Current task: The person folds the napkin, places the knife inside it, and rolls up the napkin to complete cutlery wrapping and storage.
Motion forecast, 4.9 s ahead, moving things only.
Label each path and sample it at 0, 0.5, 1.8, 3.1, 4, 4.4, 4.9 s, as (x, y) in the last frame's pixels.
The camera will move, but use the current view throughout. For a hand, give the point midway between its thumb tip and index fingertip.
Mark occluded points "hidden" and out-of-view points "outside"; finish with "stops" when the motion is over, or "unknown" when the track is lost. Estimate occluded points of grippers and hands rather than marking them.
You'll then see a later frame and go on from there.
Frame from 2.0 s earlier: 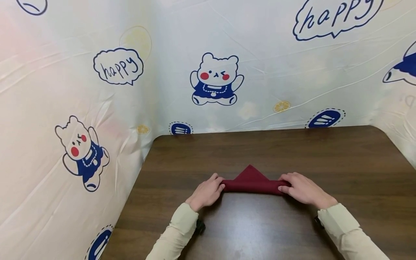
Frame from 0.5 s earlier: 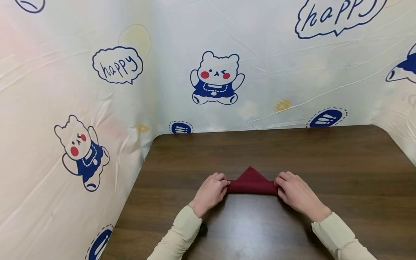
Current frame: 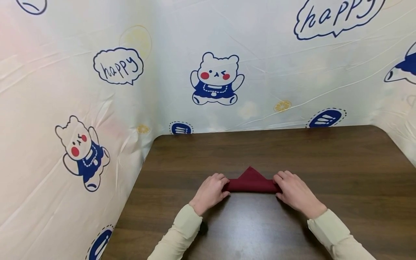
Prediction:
left hand: (223, 189) (222, 185) (224, 184) (233, 188) stops
right hand: (271, 191) (270, 187) (268, 185) (257, 189) stops

